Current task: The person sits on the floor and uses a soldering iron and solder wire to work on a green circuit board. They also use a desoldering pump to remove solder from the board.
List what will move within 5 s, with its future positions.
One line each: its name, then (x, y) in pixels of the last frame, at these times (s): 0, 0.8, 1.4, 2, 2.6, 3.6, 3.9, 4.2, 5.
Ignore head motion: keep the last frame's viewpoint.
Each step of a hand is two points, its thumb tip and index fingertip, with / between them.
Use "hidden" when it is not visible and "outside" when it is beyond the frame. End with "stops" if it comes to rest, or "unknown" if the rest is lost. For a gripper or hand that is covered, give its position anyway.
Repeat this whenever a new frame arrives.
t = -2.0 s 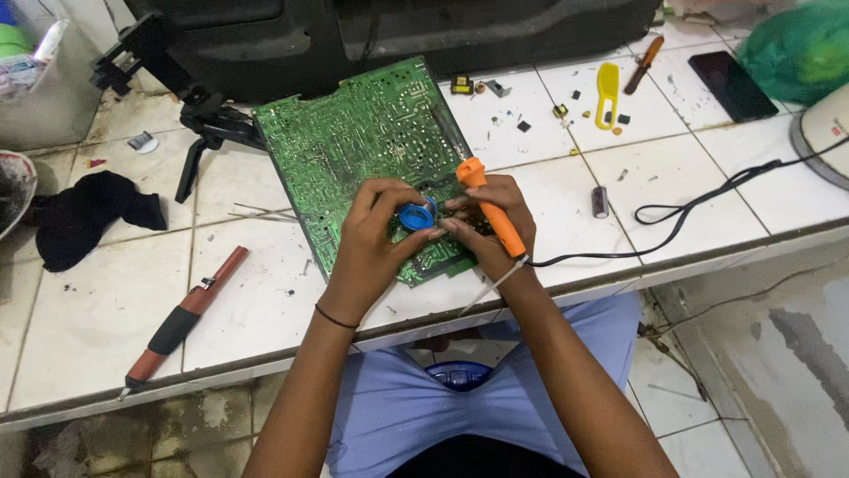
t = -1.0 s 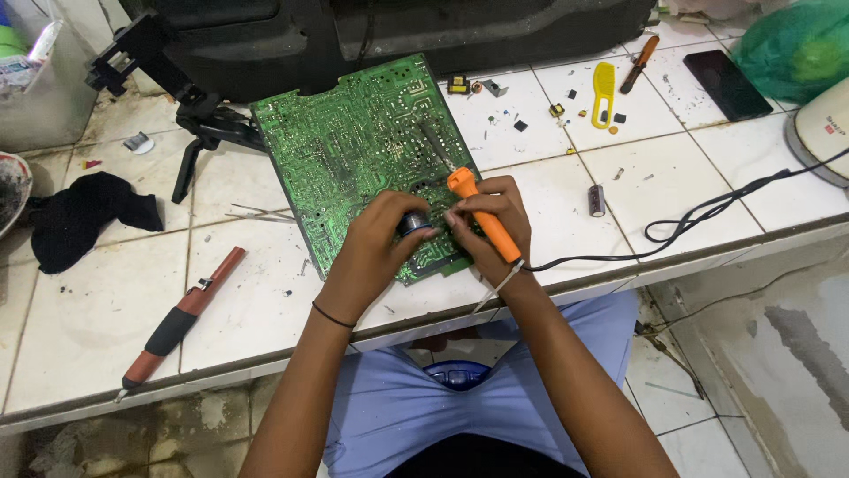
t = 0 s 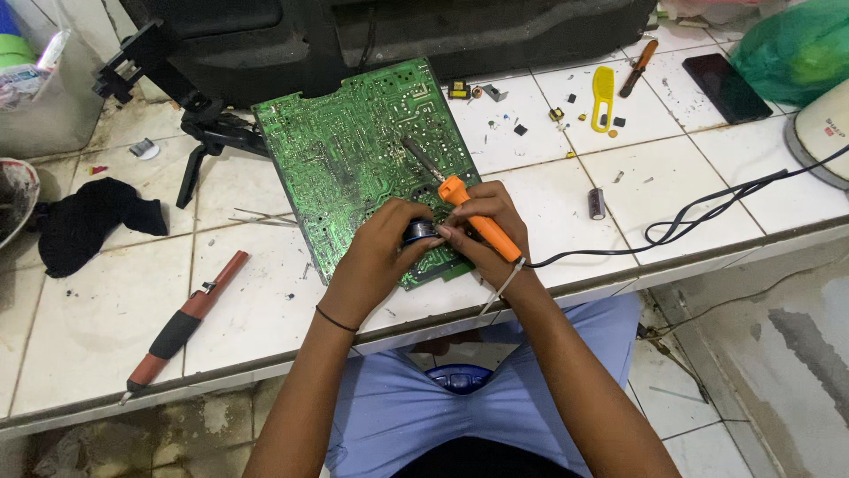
orange soldering iron: (459, 197) (490, 182) (474, 186) (465, 184) (501, 125) (524, 131) (509, 142) (498, 152) (511, 151)
blue spool of solder wire: (419, 231) (416, 239) (410, 241) hidden hidden (423, 186) (446, 191) (447, 186) (391, 337)
green circuit board: (371, 169) (371, 169) (371, 169) (375, 158) (421, 115) (426, 115) stops
left hand: (436, 243)/(434, 217) (437, 245)/(436, 225) (433, 236)/(433, 230) (414, 212)/(415, 205) (466, 162)/(461, 157) (438, 167)/(435, 163) (473, 199)/(474, 192) (470, 189)/(468, 186) (475, 412)/(472, 406)
right hand: (443, 227)/(455, 214) (465, 207)/(492, 192) (450, 227)/(476, 199) (458, 211)/(465, 191) (508, 143)/(503, 134) (547, 145)/(536, 119) (488, 180)/(498, 168) (481, 183)/(499, 182) (493, 174)/(509, 179)

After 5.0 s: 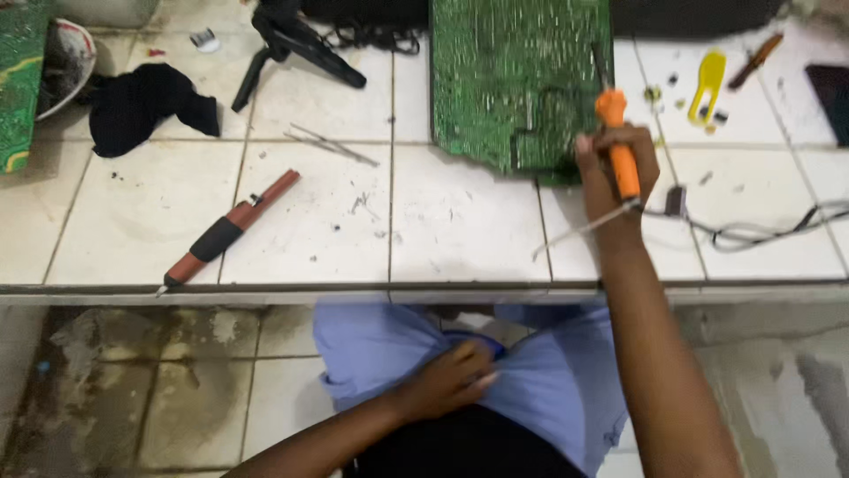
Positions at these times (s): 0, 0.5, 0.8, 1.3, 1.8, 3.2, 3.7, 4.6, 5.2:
orange soldering iron: (613, 117) (633, 107) (747, 119) (653, 127) (687, 130) (668, 175) (663, 178) (661, 179) (682, 192)
blue spool of solder wire: (428, 288) (380, 356) (438, 295) (569, 158) (568, 141) (504, 140) (505, 149) (501, 143) (496, 140)
left hand: (493, 381)/(491, 375) (402, 353)/(401, 353) (517, 321)/(509, 332) (602, 146)/(599, 152) (609, 138)/(600, 139) (522, 131)/(521, 131) (522, 138)/(520, 140) (513, 130)/(510, 136) (509, 130)/(507, 134)
right hand: (583, 139)/(601, 149) (620, 130)/(622, 127) (687, 149)/(708, 137) (609, 145)/(634, 149) (640, 136)/(652, 154) (715, 170)/(689, 181) (706, 170)/(683, 180) (698, 180)/(681, 184) (721, 192)/(691, 195)

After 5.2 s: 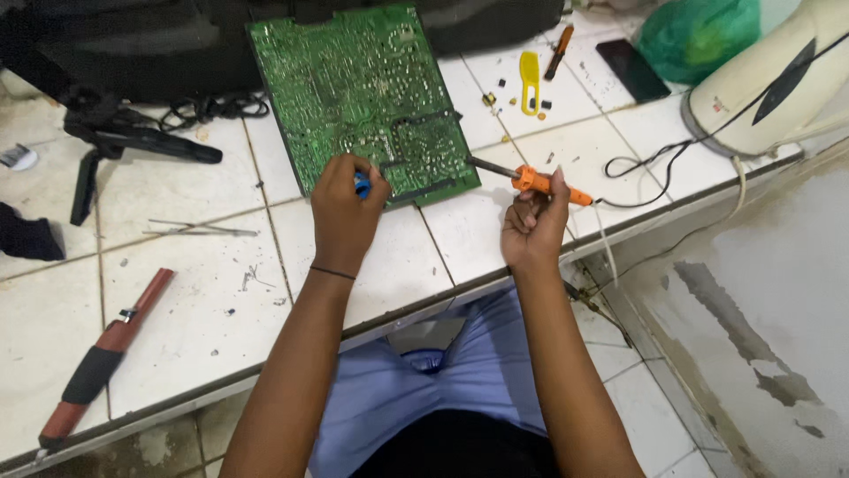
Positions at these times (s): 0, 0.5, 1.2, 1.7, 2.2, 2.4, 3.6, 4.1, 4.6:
orange soldering iron: (532, 181) (527, 182) (505, 185) (501, 185) (501, 185) (501, 186) (502, 183) (518, 163) (514, 170)
blue spool of solder wire: (361, 185) (359, 184) (366, 187) (365, 189) (368, 191) (372, 191) (390, 194) (389, 168) (389, 183)
left hand: (370, 172)/(369, 177) (372, 172)/(367, 179) (378, 175)/(376, 179) (378, 177)/(376, 180) (379, 176)/(380, 178) (383, 177)/(383, 181) (404, 181)/(400, 181) (406, 158)/(402, 155) (405, 170)/(404, 170)
right hand: (558, 173)/(539, 181) (558, 174)/(541, 177) (524, 173)/(519, 181) (519, 173)/(515, 181) (518, 173)/(515, 181) (521, 173)/(517, 182) (520, 170)/(519, 181) (540, 151)/(533, 165) (531, 155)/(525, 168)

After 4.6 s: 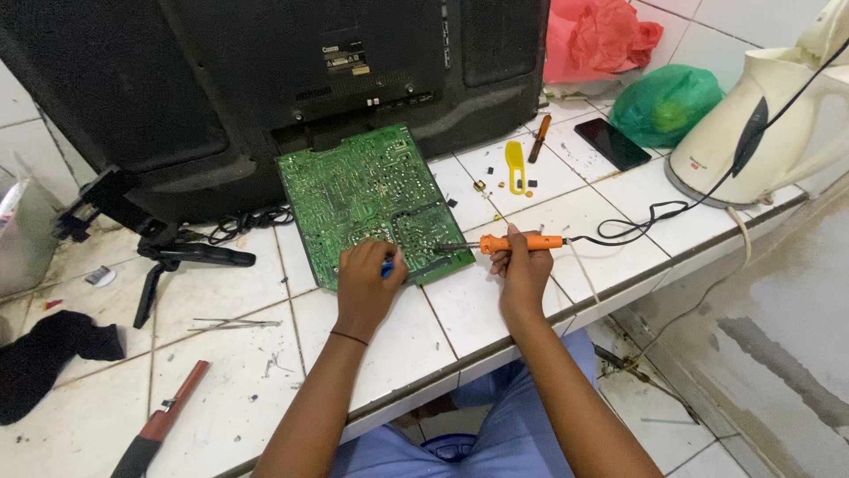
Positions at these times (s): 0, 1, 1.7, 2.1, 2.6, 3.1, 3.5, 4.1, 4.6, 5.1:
blue spool of solder wire: (386, 267) (392, 271) (396, 272) (401, 272) (404, 271) (402, 269) (405, 259) (400, 271) hidden hidden
left hand: (399, 254)/(398, 255) (403, 259)/(402, 258) (407, 259)/(405, 258) (412, 259)/(410, 258) (414, 259)/(411, 259) (411, 256)/(409, 257) (417, 250)/(408, 249) (411, 257)/(407, 258) (420, 255)/(416, 260) (417, 255)/(415, 263)

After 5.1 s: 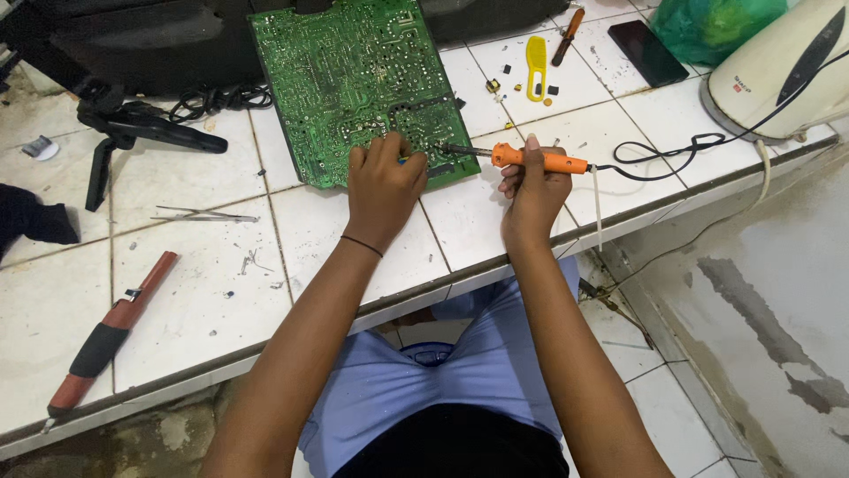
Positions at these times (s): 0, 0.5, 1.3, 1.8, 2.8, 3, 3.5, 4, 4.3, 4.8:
orange soldering iron: (511, 155) (511, 157) (510, 157) (490, 139) (519, 137) (516, 137) (509, 141) (525, 148) (519, 163) (514, 161)
blue spool of solder wire: hidden hidden (389, 162) (434, 188) (437, 174) (433, 175) (416, 182) (369, 161) (372, 165) (376, 168)
left hand: (418, 158)/(415, 167) (423, 156)/(420, 160) (401, 137)/(397, 145) (453, 182)/(451, 172) (450, 184)/(453, 157) (443, 178)/(447, 155) (445, 174)/(440, 170) (391, 148)/(388, 150) stops
right hand: (533, 141)/(526, 155) (532, 141)/(527, 154) (535, 140)/(530, 151) (488, 161)/(505, 141) (507, 148)/(533, 143) (502, 148)/(528, 143) (496, 151)/(520, 144) (549, 145)/(545, 142) (544, 154)/(538, 161) (536, 154)/(533, 160)

